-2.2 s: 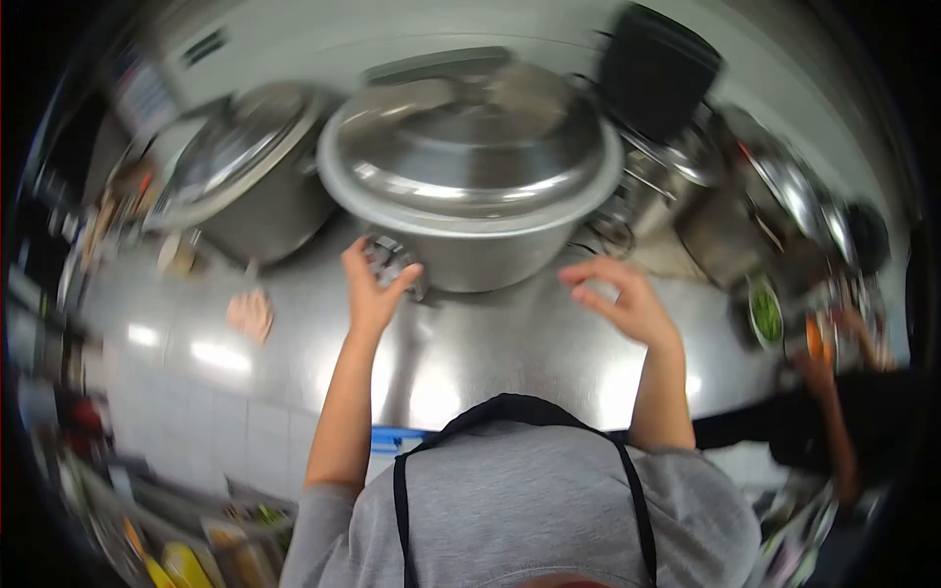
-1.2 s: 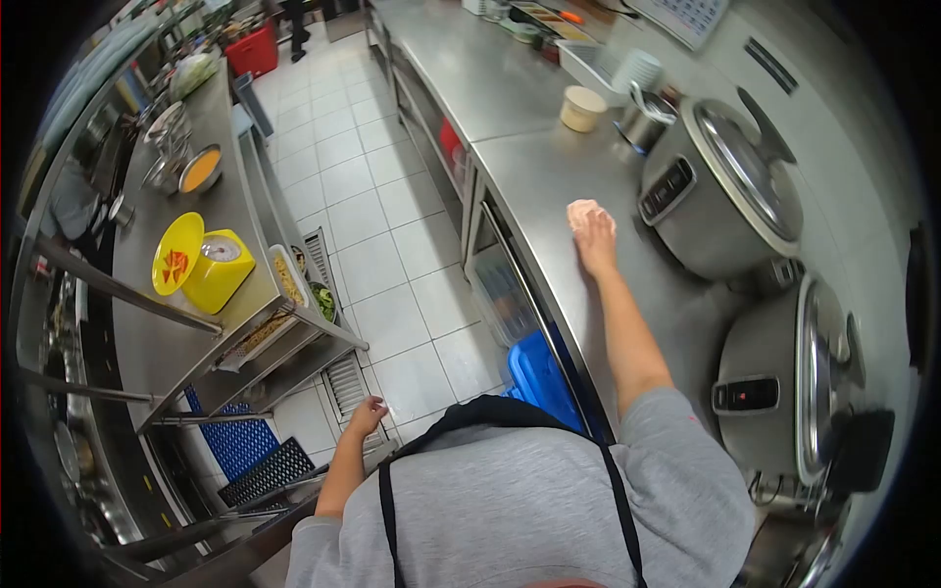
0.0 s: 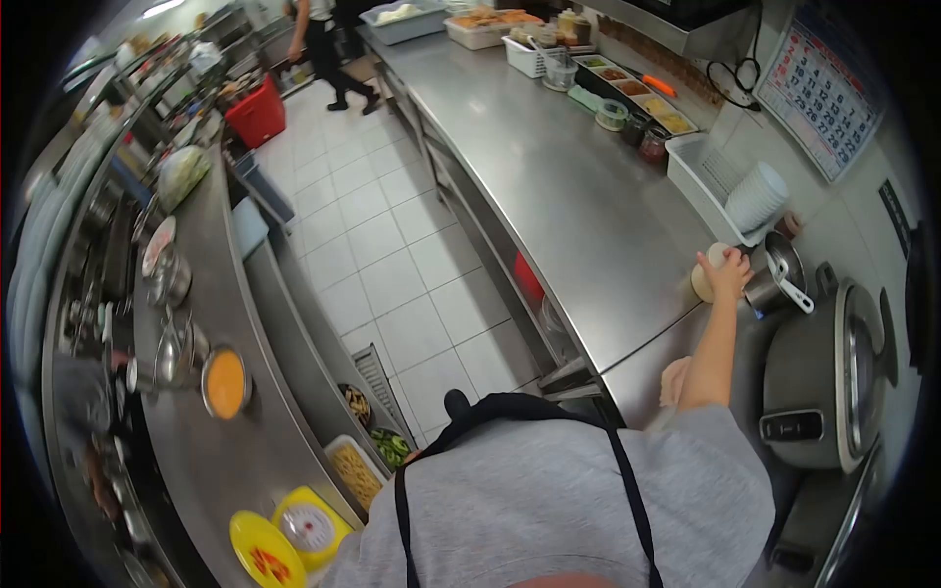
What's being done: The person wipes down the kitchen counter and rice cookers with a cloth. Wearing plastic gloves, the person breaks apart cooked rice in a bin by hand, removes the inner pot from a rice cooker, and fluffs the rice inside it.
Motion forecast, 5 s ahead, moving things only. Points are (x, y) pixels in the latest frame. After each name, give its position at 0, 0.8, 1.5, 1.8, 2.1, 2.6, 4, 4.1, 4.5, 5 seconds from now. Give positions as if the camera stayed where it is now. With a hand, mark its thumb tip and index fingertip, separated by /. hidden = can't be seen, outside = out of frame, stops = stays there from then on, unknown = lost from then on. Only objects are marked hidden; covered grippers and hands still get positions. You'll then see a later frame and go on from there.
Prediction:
left hand: (419, 450)/(413, 445) (346, 269)/(345, 270) (304, 205)/(303, 208) (324, 142)/(324, 145) (368, 83)/(373, 87) (377, 1)/outside outside outside outside outside
right hand: (699, 257)/(727, 249) (582, 156)/(600, 137) (434, 89)/(441, 85) (447, 70)/(460, 73) (445, 51)/(454, 55) (382, 15)/(385, 14) outside outside outside outside

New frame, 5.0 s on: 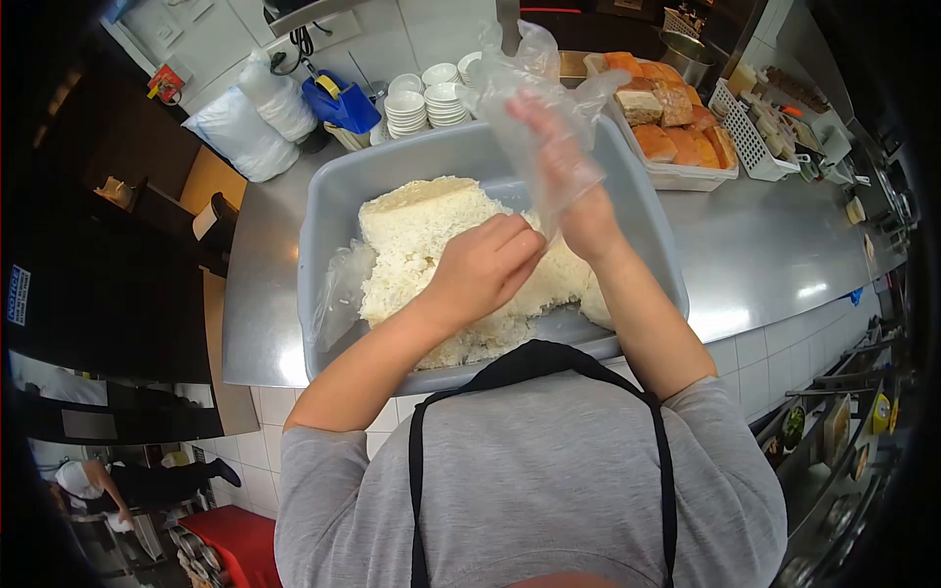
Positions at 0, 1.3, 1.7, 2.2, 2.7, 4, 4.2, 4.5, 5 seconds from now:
clear plastic glove: (541, 125) (486, 198) (432, 184) (429, 203) (449, 196) (415, 156) (362, 150) (344, 161) (198, 215)
left hand: (538, 256)/(536, 244) (444, 240)/(429, 243) (467, 243)/(466, 216) (392, 200)/(420, 171) (420, 184)/(455, 161) (340, 99)/(437, 53) (249, 118)/(336, 36) (219, 156)/(281, 61) (101, 221)/(125, 113)
right hand: (560, 146)/(523, 102) (523, 215)/(530, 180) (471, 260)/(472, 243) (405, 310)/(407, 299) (399, 307)/(391, 295) (384, 301)/(390, 292) (400, 267)/(409, 238) (408, 238)/(421, 198) (408, 292)/(402, 272)

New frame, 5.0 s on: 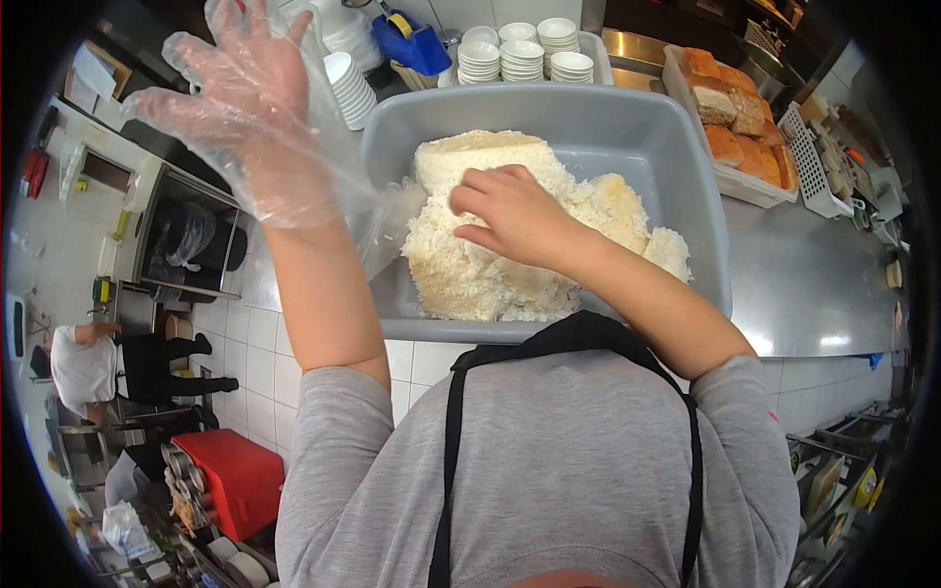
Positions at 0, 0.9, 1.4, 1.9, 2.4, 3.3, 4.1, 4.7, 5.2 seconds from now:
clear plastic glove: (250, 118) (514, 141) (505, 152) (514, 161) (521, 164) (523, 158) (542, 170) (525, 164) (536, 169)
clear plastic glove: (385, 223) (565, 180) (571, 184) (590, 178) (589, 212) (583, 178) (596, 77) (571, 95) (611, 112)
left hand: (142, 101)/(187, 10) (576, 138)/(563, 67) (561, 139)/(552, 86) (562, 154)/(566, 118) (576, 163)/(579, 131) (577, 144)/(573, 102) (623, 149)/(593, 104) (582, 137)/(564, 132) (618, 170)/(579, 132)
right hand: (460, 234)/(458, 212) (622, 137)/(612, 134) (628, 143)/(616, 142) (666, 156)/(647, 144) (644, 161)/(631, 159) (615, 176)/(618, 158) (683, 89)/(627, 86) (646, 103)/(611, 95) (587, 146)/(568, 112)

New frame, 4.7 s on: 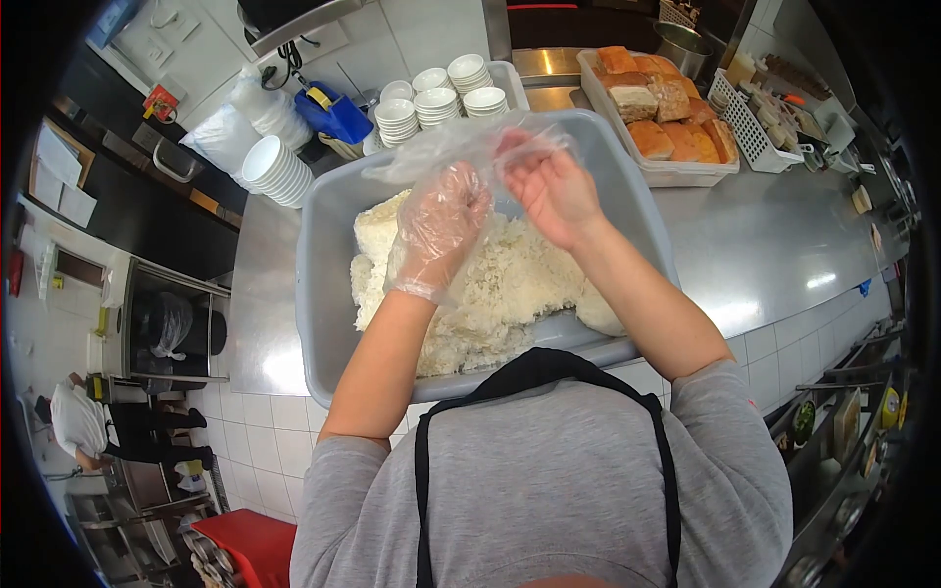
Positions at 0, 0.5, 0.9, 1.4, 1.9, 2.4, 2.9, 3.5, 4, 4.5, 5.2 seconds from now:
clear plastic glove: (438, 228) (444, 235) (458, 239) (422, 232) (462, 246) (478, 254) (488, 249) (486, 262) (497, 268) (485, 277) (493, 284)
clear plastic glove: (473, 144) (516, 150) (486, 147) (466, 175) (450, 168) (519, 153) (540, 159) (520, 179) (518, 173) (532, 189) (544, 191)
left hand: (488, 187)/(469, 187) (524, 213)/(478, 187) (532, 216)/(498, 197) (457, 194)/(444, 189) (517, 217)/(507, 213) (548, 229)/(533, 210) (535, 228)/(529, 215) (531, 243)/(529, 226) (550, 257)/(556, 232) (535, 268)/(546, 239) (545, 282)/(540, 270)
right hand: (546, 132)/(510, 134) (499, 190)/(471, 164) (481, 209)/(460, 171) (507, 211)/(494, 197) (491, 170)/(470, 171) (539, 134)/(513, 125) (525, 136)/(525, 133) (521, 138)/(505, 148) (505, 145)/(479, 149) (495, 175)/(509, 133) (497, 137)/(538, 124)

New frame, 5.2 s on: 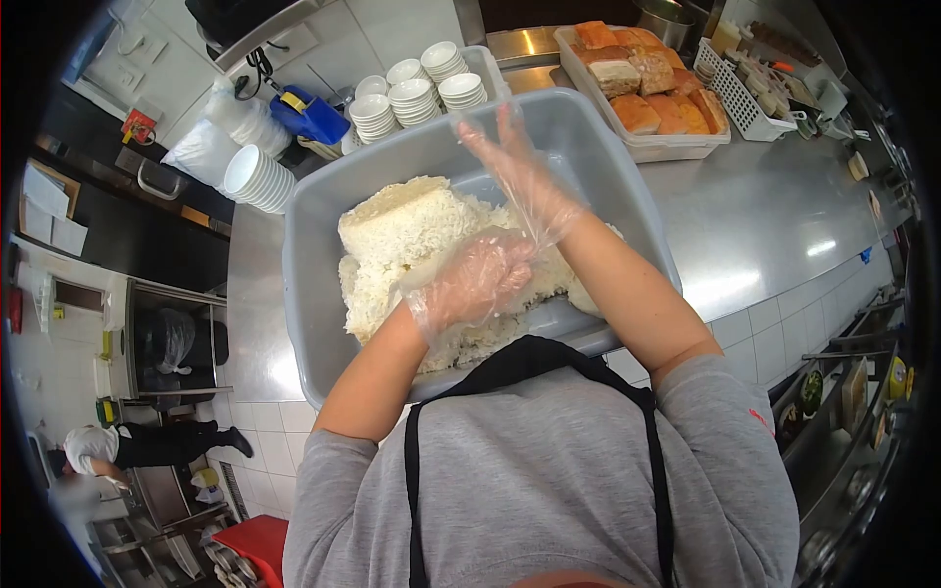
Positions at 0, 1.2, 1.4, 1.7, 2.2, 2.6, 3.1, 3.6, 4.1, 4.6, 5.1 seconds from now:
clear plastic glove: (473, 279) (421, 246) (414, 237) (424, 236) (425, 251) (490, 263) (472, 219) (450, 223) (435, 213) (420, 217) (416, 216)
clear plastic glove: (522, 176) (589, 190) (571, 206) (565, 205) (563, 219) (579, 202) (588, 172) (574, 175) (552, 180) (557, 182) (530, 188)
clump of cooked white rice: (548, 272) (548, 272) (548, 272) (520, 235) (512, 243) (543, 238) (518, 176) (495, 167) (477, 166) (471, 154) (473, 164)
left hand: (528, 273)/(522, 260) (481, 230)/(469, 231) (458, 210)/(448, 212) (476, 217)/(459, 201) (496, 283)/(473, 183) (540, 287)/(495, 193) (532, 223)/(487, 137) (513, 213)/(461, 142) (502, 201)/(464, 141) (465, 153)/(455, 129) (447, 154)/(443, 143)
right hand: (468, 125)/(513, 107) (531, 185)/(548, 180) (515, 190)/(522, 213) (503, 234)/(508, 197) (529, 283)/(498, 243) (523, 231)/(520, 216) (530, 216)/(497, 139) (507, 199)/(497, 121) (477, 189)/(472, 139) (470, 172)/(467, 124) (458, 177)/(456, 150)

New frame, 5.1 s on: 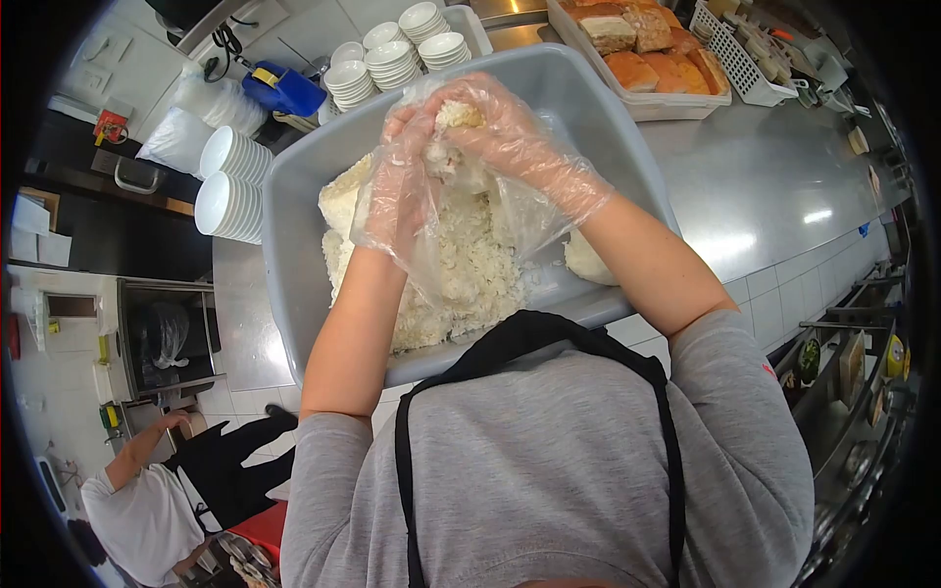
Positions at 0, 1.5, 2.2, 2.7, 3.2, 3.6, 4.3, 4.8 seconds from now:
clear plastic glove: (397, 184) (462, 185) (441, 158) (452, 171) (502, 218) (490, 197) (469, 188) (453, 185)
clear plastic glove: (522, 147) (582, 108) (585, 112) (585, 99) (571, 147) (576, 136) (579, 142) (591, 136)
clump of cooked white rice: (456, 121) (543, 66) (522, 114) (540, 118) (540, 187) (530, 167) (518, 150) (512, 134)
left hand: (428, 114)/(423, 103) (505, 203)/(512, 144) (503, 134)/(489, 102) (522, 173)/(515, 118) (554, 234)/(508, 145) (548, 192)/(493, 139) (544, 198)/(472, 101) (522, 183)/(483, 103)
right hand: (441, 138)/(437, 109) (515, 63)/(528, 53) (515, 86)/(505, 76) (526, 59)/(536, 57) (514, 145)/(530, 126) (505, 130)/(525, 132) (505, 153)/(501, 93) (504, 131)/(503, 73)

